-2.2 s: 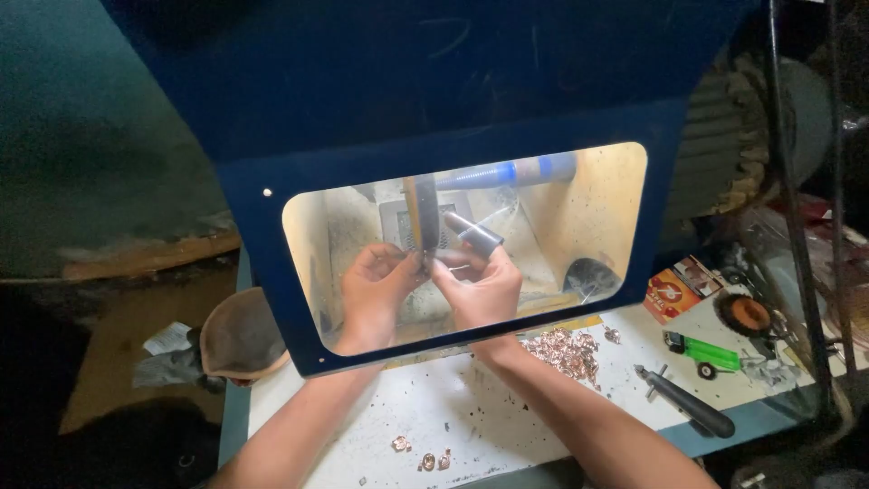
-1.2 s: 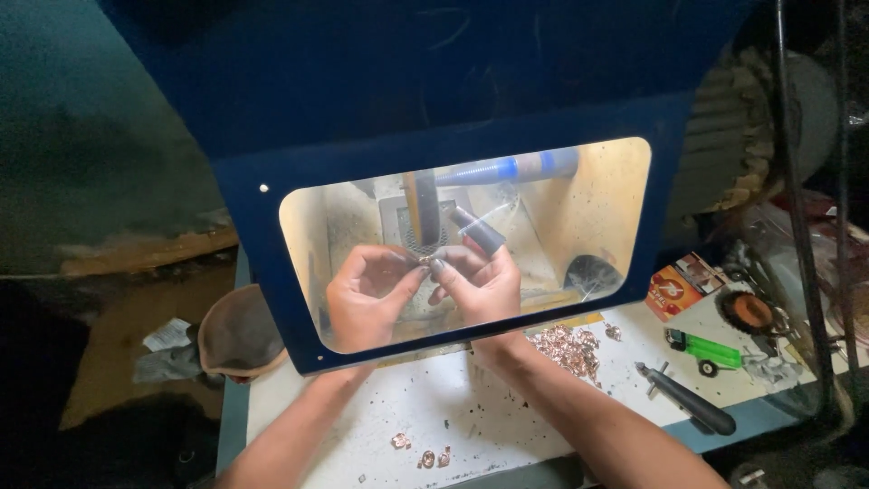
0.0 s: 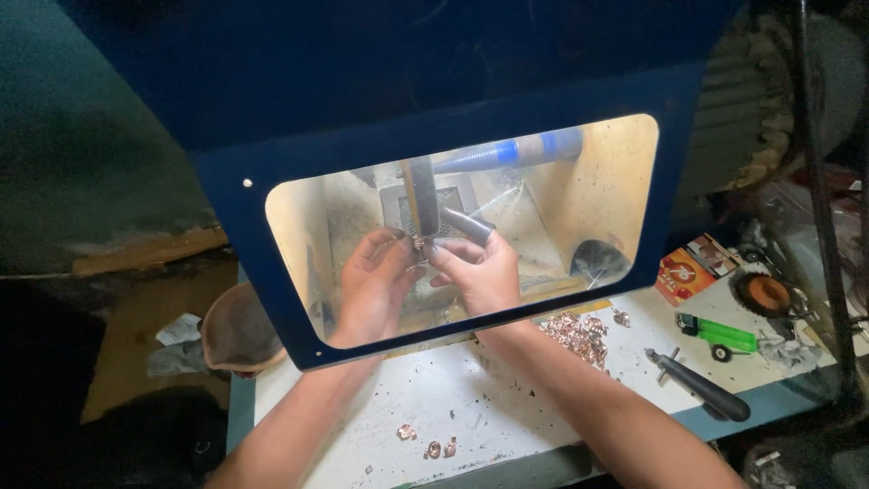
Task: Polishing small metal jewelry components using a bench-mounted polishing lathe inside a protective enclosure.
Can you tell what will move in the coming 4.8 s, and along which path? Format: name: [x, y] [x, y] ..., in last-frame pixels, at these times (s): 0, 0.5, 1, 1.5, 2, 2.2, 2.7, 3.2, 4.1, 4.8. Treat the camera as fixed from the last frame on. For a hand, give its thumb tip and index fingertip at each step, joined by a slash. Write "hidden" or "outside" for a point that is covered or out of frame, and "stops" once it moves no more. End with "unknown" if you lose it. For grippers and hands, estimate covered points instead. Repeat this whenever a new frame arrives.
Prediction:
left hand: [413, 241]/[404, 233] [417, 240]/[405, 232] [416, 238]/[402, 232] [412, 233]/[397, 227] [413, 233]/[399, 227] [413, 233]/[399, 229] [413, 233]/[397, 233] [413, 231]/[398, 232] [417, 249]/[398, 245] [429, 266]/[408, 242]

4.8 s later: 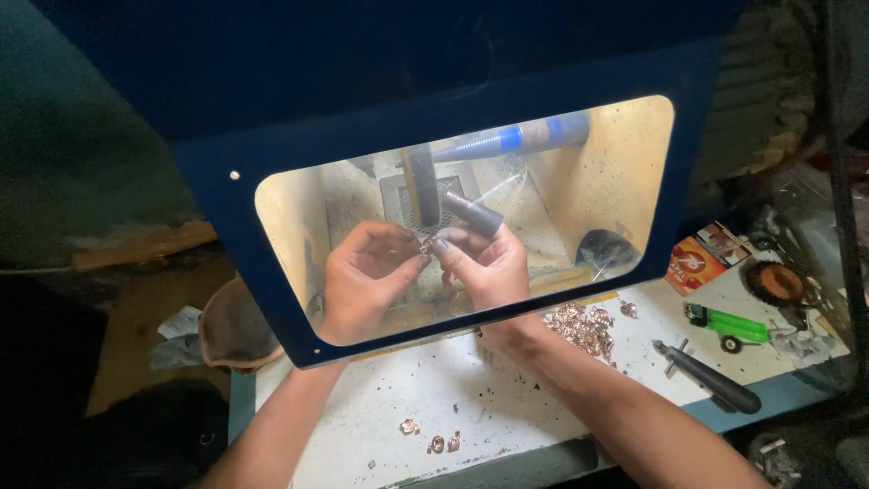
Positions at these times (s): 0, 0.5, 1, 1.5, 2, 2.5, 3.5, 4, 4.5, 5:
left hand: [428, 258]/[407, 234] [432, 256]/[427, 237] [413, 244]/[418, 233] [418, 246]/[415, 233] [429, 253]/[423, 231] [423, 251]/[417, 231] [418, 227]/[411, 219] [419, 227]/[410, 218] [417, 229]/[410, 221] [418, 243]/[406, 228]
right hand: [432, 243]/[446, 198] [429, 247]/[445, 206] [422, 256]/[441, 207] [429, 250]/[444, 206] [429, 244]/[443, 211] [425, 246]/[443, 206] [418, 237]/[438, 206] [416, 235]/[439, 203] [414, 236]/[438, 203] [420, 246]/[444, 203]

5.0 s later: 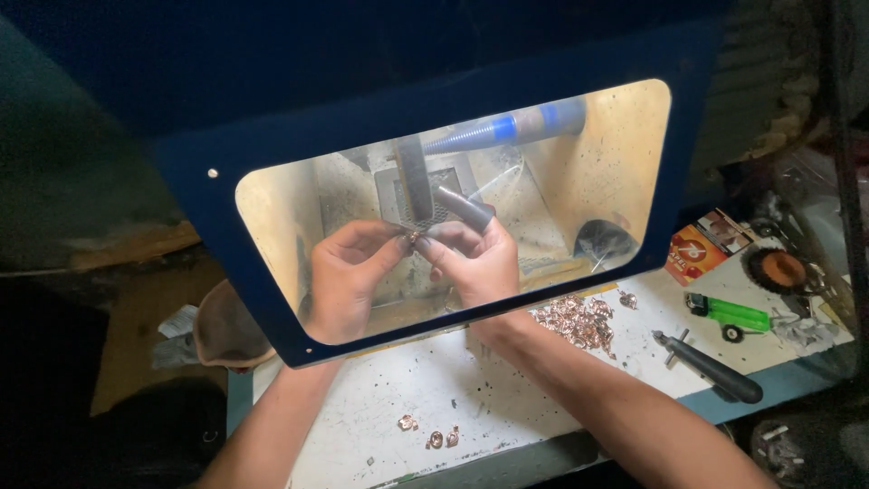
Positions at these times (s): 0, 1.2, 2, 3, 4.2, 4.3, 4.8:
left hand: [412, 238]/[399, 223] [414, 228]/[403, 218] [414, 235]/[395, 214] [421, 231]/[419, 223] stops
right hand: [413, 241]/[438, 196] [418, 230]/[450, 181] [422, 228]/[452, 192] [425, 229]/[454, 194] [428, 230]/[456, 183] stops

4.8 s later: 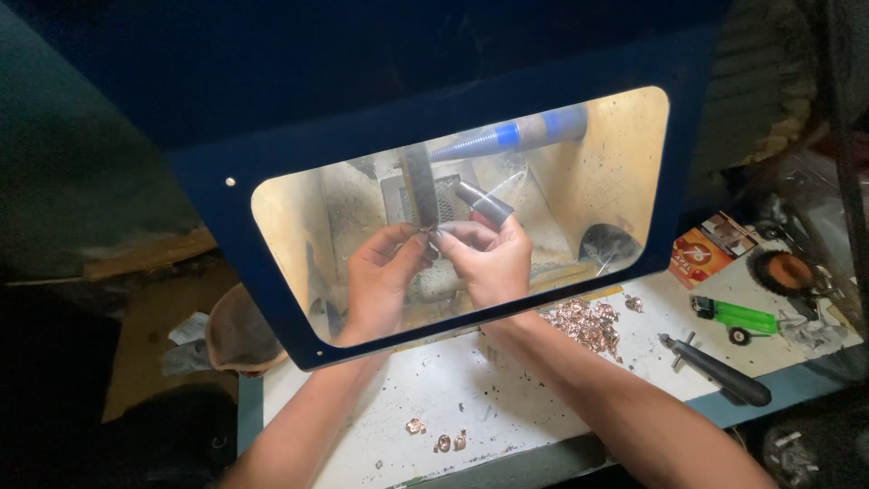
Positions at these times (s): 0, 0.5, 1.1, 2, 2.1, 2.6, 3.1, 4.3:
left hand: [426, 237]/[423, 231] [421, 238]/[414, 230] [432, 244]/[422, 234] [427, 243]/[425, 236] [427, 243]/[423, 237] [434, 248]/[427, 241] [429, 237]/[431, 236] [437, 256]/[431, 236]
right hand: [434, 235]/[463, 187] [431, 236]/[462, 185] [431, 238]/[463, 185] [432, 230]/[459, 194] [431, 233]/[460, 193] [439, 236]/[461, 198] [438, 227]/[455, 216] [444, 246]/[468, 192]

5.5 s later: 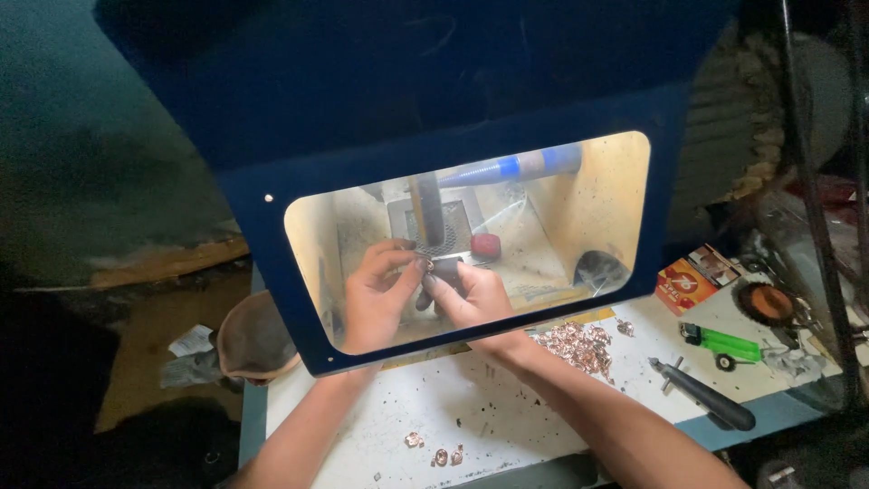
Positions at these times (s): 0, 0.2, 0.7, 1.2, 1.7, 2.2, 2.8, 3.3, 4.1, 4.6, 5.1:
left hand: [422, 262]/[422, 257] [417, 257]/[417, 247] [421, 257]/[414, 239] [427, 260]/[416, 245] [429, 261]/[415, 249] [422, 260]/[411, 247] [432, 277]/[424, 258] [432, 268]/[427, 254] [420, 263]/[412, 248] [432, 272]/[425, 257] [423, 262]/[420, 253]
right hand: [417, 275]/[416, 292] [425, 263]/[420, 279] [426, 255]/[420, 262] [432, 255]/[426, 267] [432, 257]/[426, 271] [426, 255]/[424, 275] [429, 270]/[423, 293] [437, 262]/[429, 274] [421, 253]/[424, 272] [429, 263]/[434, 297] [429, 251]/[440, 289]

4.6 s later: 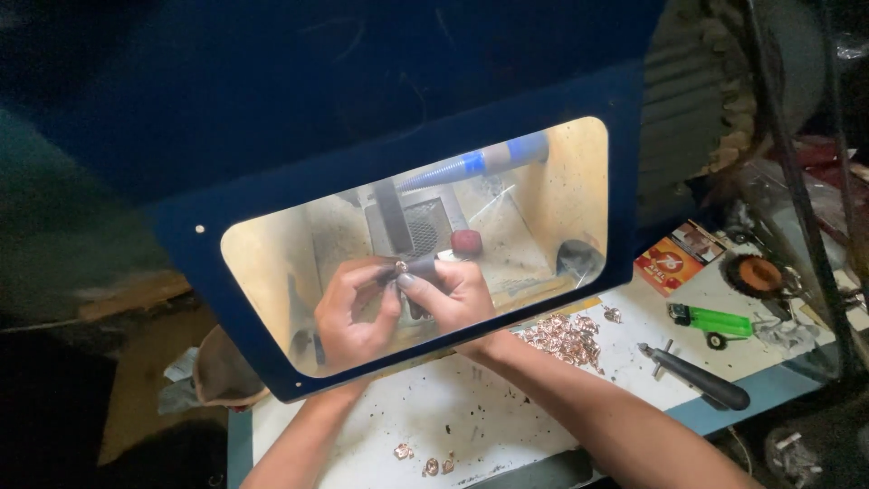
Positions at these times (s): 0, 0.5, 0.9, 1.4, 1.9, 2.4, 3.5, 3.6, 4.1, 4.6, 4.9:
small copper jewelry piece: [401, 268] [400, 260] [392, 258] [410, 261] [405, 259] [406, 257] [395, 279] stops
left hand: [398, 282]/[390, 267] [392, 270]/[389, 261] [386, 270]/[380, 260] [404, 275]/[386, 261] [397, 263]/[384, 252] [397, 266]/[385, 252] [398, 285]/[379, 274] [397, 286]/[381, 276] [398, 291]/[391, 266] [399, 294]/[394, 276] [397, 285]/[395, 276]
right hand: [394, 273]/[403, 308] [395, 259]/[411, 297] [390, 262]/[399, 298] [410, 266]/[413, 295] [408, 257]/[412, 273] [408, 257]/[415, 277] [398, 283]/[397, 309] [402, 283]/[403, 313] stops

